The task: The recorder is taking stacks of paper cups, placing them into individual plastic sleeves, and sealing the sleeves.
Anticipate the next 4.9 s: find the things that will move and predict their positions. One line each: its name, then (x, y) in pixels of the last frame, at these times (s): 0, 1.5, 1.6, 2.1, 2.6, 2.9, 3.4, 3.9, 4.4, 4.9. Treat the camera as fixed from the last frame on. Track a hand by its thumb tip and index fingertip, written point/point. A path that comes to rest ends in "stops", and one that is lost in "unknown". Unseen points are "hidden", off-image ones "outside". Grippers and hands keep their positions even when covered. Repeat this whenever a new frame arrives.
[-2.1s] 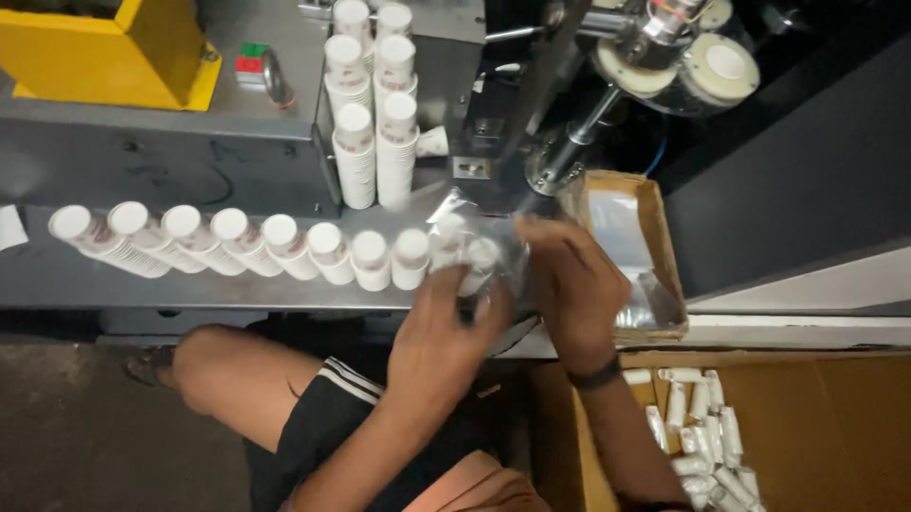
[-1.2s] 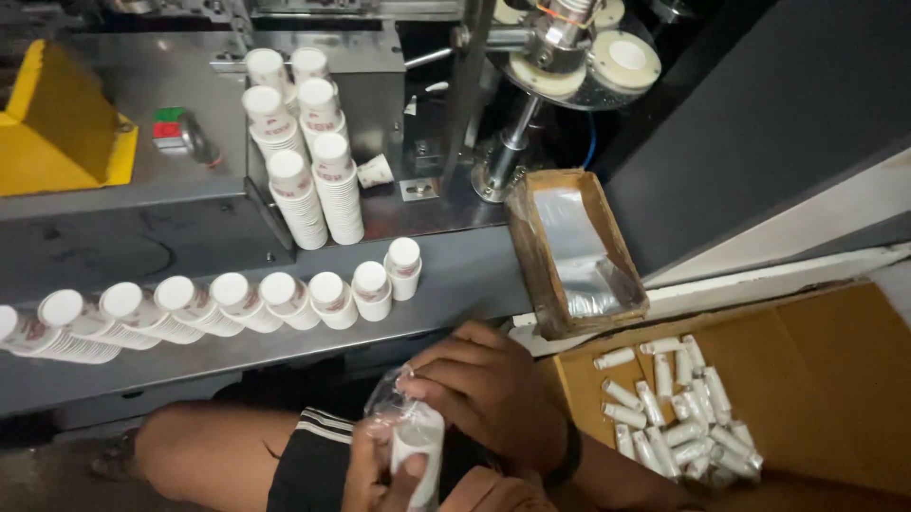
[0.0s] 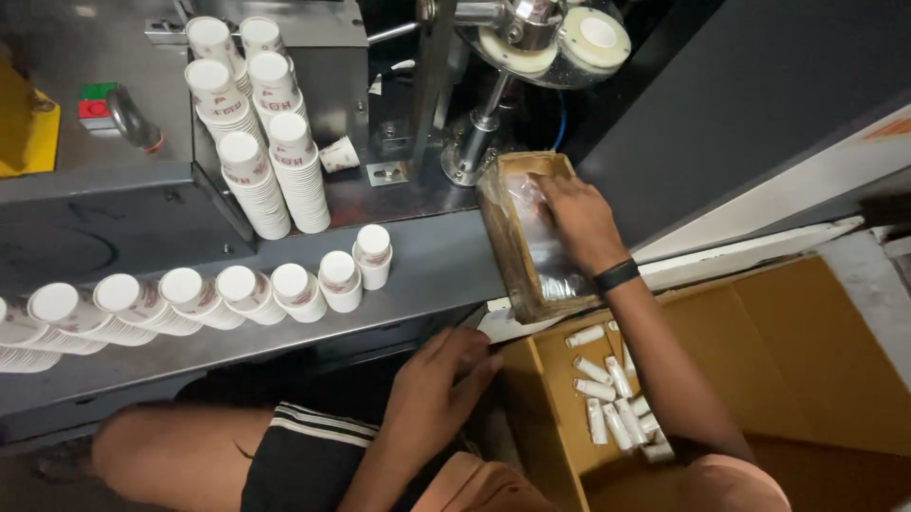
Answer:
short stack of paper cups: (373, 256) (373, 256) (373, 256) (373, 256) (373, 256) (373, 256) (373, 256) (399, 306) (347, 455) hidden
clear plastic sleeve: hidden outside outside outside outside (306, 462) (359, 417) (401, 275) (347, 438) hidden
bunch of clear plastic sleeves: (538, 228) outside outside (260, 477) (324, 418) outside (428, 373) (418, 332) (339, 447) (345, 351)
left hand: (493, 363)/(481, 341) outside outside outside outside outside (380, 434)/(383, 425) (400, 354)/(403, 329) (358, 456)/(357, 411) (346, 458)/(377, 432)
right hand: (551, 203)/(536, 175) outside/(261, 482) outside outside (336, 456)/(344, 458) outside/(331, 503) (405, 443)/(399, 435) (445, 330)/(421, 309) (345, 424)/(335, 393) (376, 494)/(310, 409)

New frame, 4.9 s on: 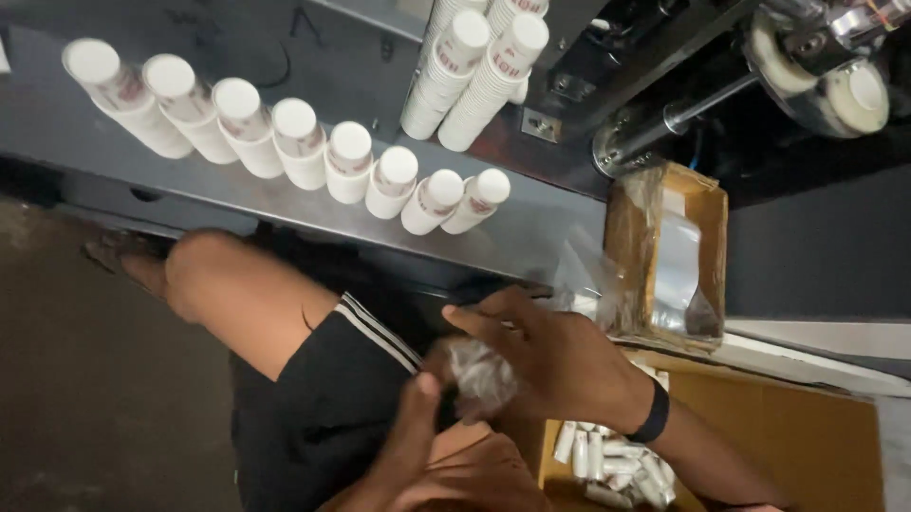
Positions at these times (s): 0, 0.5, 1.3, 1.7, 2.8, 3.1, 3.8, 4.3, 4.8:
short stack of paper cups: (477, 201) (477, 201) (477, 201) (515, 231) (455, 376) hidden hidden hidden hidden
clear plastic sleeve: (480, 374) (376, 362) (458, 321) (519, 236) (474, 377) hidden hidden hidden hidden
clear plastic sleeve: hidden hidden hidden hidden hidden (506, 389) (319, 399) (394, 308) (398, 315)
bunch of clear plastic sleeves: (581, 284) (496, 353) (542, 318) (546, 314) (565, 297) (600, 314) (482, 330) (485, 388) (569, 253)
left hand: (429, 367)/(463, 360) (296, 344)/(313, 363) (456, 344)/(452, 343) (494, 283)/(519, 246) (381, 374)/(402, 373) (495, 383)/(506, 373) (246, 393)/(236, 398) (393, 353)/(381, 364) (434, 306)/(433, 297)
right hand: (473, 417)/(453, 310) (487, 384)/(478, 365) (481, 358)/(477, 346) (553, 245)/(536, 206) (488, 384)/(486, 309) (501, 433)/(485, 336) (428, 410)/(417, 386) (452, 381)/(447, 372) (487, 306)/(465, 274)

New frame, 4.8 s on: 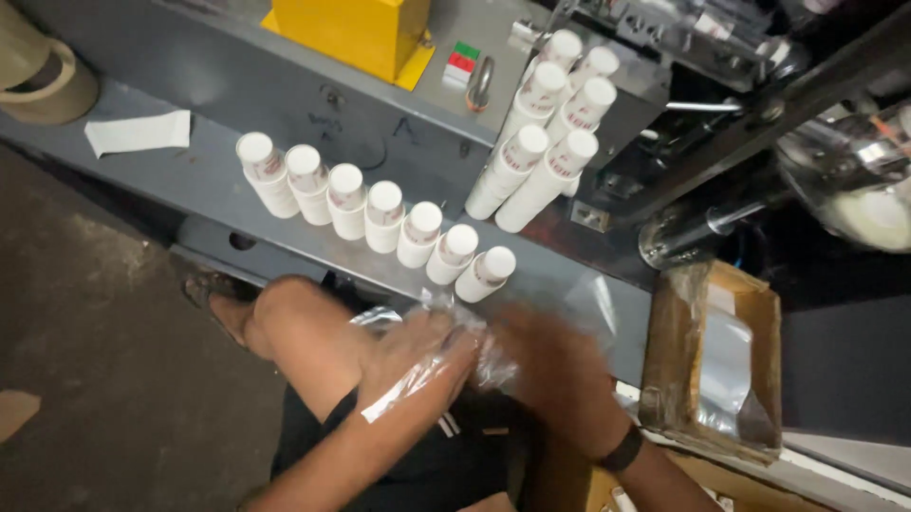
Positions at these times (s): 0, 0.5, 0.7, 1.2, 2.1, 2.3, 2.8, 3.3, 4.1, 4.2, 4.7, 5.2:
short stack of paper cups: (485, 273) (497, 332) (515, 400) (456, 457) hidden hidden hidden hidden hidden hidden hidden hidden
short stack of paper cups: (453, 253) (453, 253) (453, 253) (453, 253) (453, 253) (453, 253) (453, 253) (463, 251) (433, 428) (430, 442) hidden hidden
clear plastic sleeve: (434, 356) (499, 316) (511, 400) (465, 452) hidden hidden hidden hidden hidden hidden hidden hidden
clear plastic sleeve: hidden hidden hidden hidden (381, 437) (258, 376) (421, 339) (426, 202) (442, 419) (440, 436) hidden hidden
clear plastic sleeve: hidden hidden hidden hidden hidden hidden hidden hidden hidden hidden (456, 417) (423, 357)
bunch of clear plastic sleeves: (591, 310) (578, 345) (572, 360) (557, 400) (440, 439) (496, 372) (471, 393) (481, 404) (505, 428) (491, 419) (541, 358) (526, 399)
left hand: (467, 350)/(467, 341) (446, 387)/(485, 353) (446, 421)/(429, 396) (463, 428)/(473, 392) (334, 407)/(338, 430) (258, 420)/(274, 428) (390, 393)/(397, 397) (451, 305)/(468, 278) (448, 413)/(447, 371) (456, 412)/(459, 386) (438, 412)/(439, 412) (425, 418)/(410, 427)
right hand: (514, 354)/(496, 322) (495, 388)/(499, 376) (421, 492)/(425, 470) (472, 427)/(459, 395) (420, 453)/(416, 428) (469, 405)/(465, 395) (410, 430)/(413, 411) (481, 266)/(482, 236) (466, 396)/(460, 378) (453, 410)/(454, 384) (478, 434)/(471, 388) (486, 394)/(481, 392)

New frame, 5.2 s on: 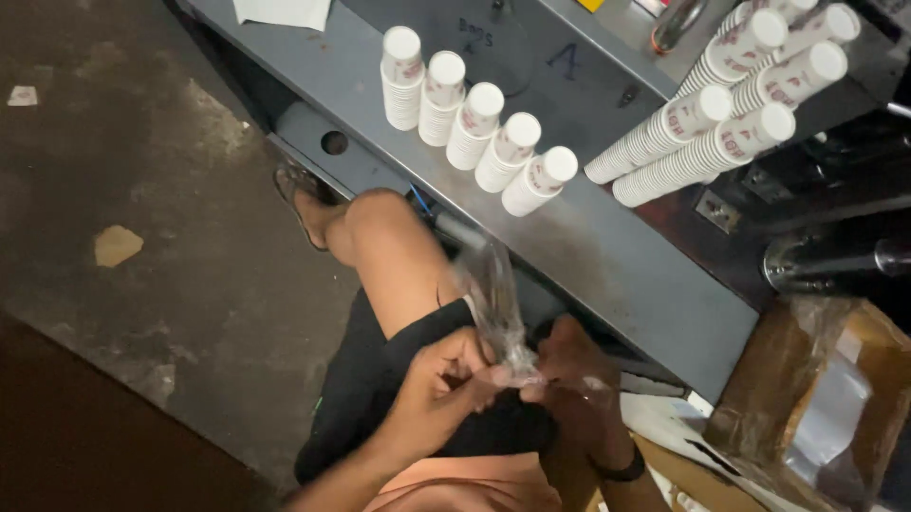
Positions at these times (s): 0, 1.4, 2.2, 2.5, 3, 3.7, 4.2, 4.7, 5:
short stack of paper cups: (539, 181) (494, 383) hidden hidden hidden hidden hidden hidden hidden
short stack of paper cups: (507, 152) (507, 152) (507, 152) (507, 152) (507, 152) (533, 342) (505, 368) hidden hidden
clear plastic sleeve: (498, 313) (499, 364) hidden hidden hidden hidden hidden hidden hidden
clear plastic sleeve: hidden hidden (533, 335) (502, 320) (473, 297) (525, 339) (493, 357) hidden hidden
bunch of clear plastic sleeves: (591, 387) (608, 297) hidden hidden hidden hidden hidden hidden hidden
left hand: (493, 376)/(477, 381) (503, 371)/(519, 322) (486, 363)/(492, 371) (490, 376)/(475, 378) (479, 341)/(471, 335) (467, 322)/(453, 304) (469, 351)/(474, 308) unknown
right hand: (548, 368)/(543, 365) (529, 332)/(523, 314) (558, 348)/(573, 320) (508, 392)/(513, 380) (490, 354)/(490, 345) (423, 400)/(426, 389) (523, 374)/(539, 333) outside unknown

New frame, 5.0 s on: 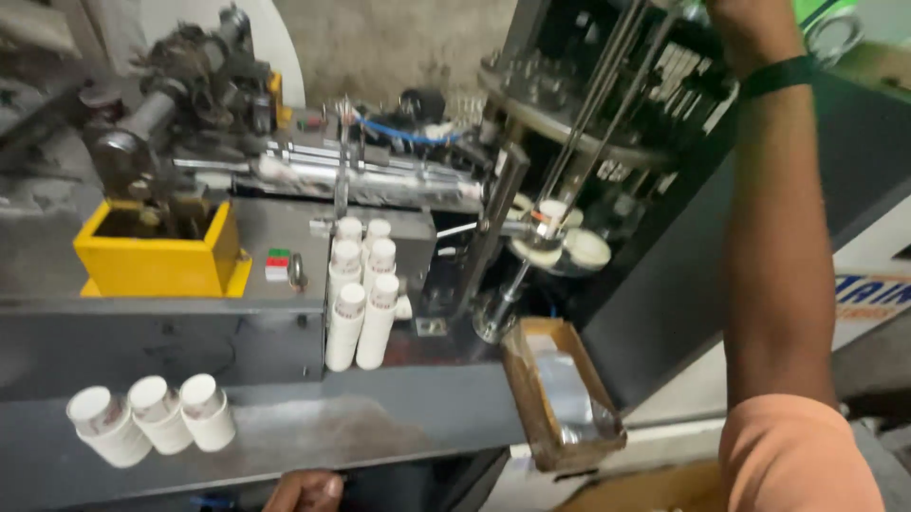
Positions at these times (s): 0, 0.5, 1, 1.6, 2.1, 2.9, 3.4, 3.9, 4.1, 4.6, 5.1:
long stack of paper cups: (523, 218) (286, 440) (238, 375) (265, 314) (271, 314) (353, 399) (414, 279) hidden hidden hidden hidden
tall stack of paper cups: (377, 321) (377, 321) (377, 321) (377, 321) (377, 321) (377, 321) (394, 324) (435, 270) (396, 248) (391, 271) (420, 280)
tall stack of paper cups: (344, 326) (344, 326) (344, 326) (344, 326) (344, 326) (344, 326) (344, 326) (344, 326) (353, 331) (358, 370) (383, 388)
left hand: (335, 473)/(327, 476) (199, 387)/(159, 345) (284, 422)/(230, 427) (284, 424)/(231, 432) (298, 419)/(236, 429) (322, 432)/(285, 437) (353, 428)/(331, 427) (364, 427)/(345, 422) (386, 427)/(358, 418) (379, 411)/(334, 400) (381, 431)/(335, 413)
right hand: (679, 19)/outside (435, 436)/(406, 383) (248, 373)/(249, 331) (265, 382)/(269, 333) (281, 383)/(280, 338) (370, 417)/(376, 382) (385, 337)/(400, 312) (385, 309)/(398, 293) (360, 315)/(371, 294) (368, 355)/(369, 338) (361, 366)/(358, 359)

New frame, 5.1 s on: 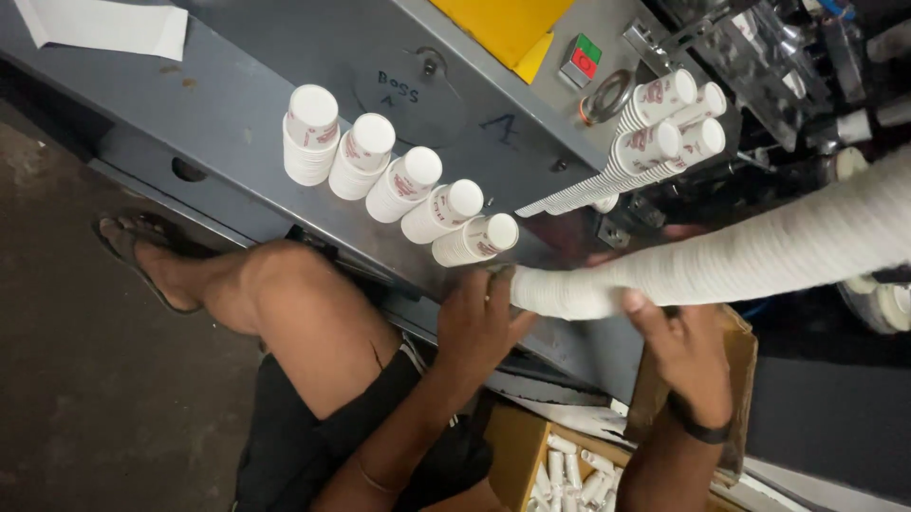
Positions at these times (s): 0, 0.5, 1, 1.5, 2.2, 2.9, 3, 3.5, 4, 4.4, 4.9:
tall stack of paper cups: (790, 249) (767, 280) (758, 299) (766, 332) (727, 322) (635, 287) (701, 303) (608, 321) hidden hidden hidden
tall stack of paper cups: (584, 290) (569, 261) (577, 300) (616, 305) hidden hidden hidden hidden hidden hidden hidden
short stack of paper cups: hidden hidden hidden (547, 293) (538, 292) (529, 293) (528, 293) (536, 283) stops
left hand: (533, 310)/(510, 265) (515, 297)/(489, 255) (551, 325)/(515, 286) (547, 321)/(523, 284) (539, 315)/(520, 281) (540, 323)/(522, 283) (540, 318)/(519, 282) (553, 352)/(539, 309) (545, 339)/(538, 316) (546, 343)/(540, 315) (550, 332)/(547, 307)
right hand: (622, 285)/(609, 261) (546, 294)/(548, 272) (626, 308)/(664, 249) (603, 321)/(631, 283) (597, 315)/(602, 284) (566, 320)/(570, 291) (585, 322)/(590, 289) (581, 348)/(596, 314) (587, 353)/(628, 326) (589, 366)/(640, 323) (636, 217)/(651, 189)

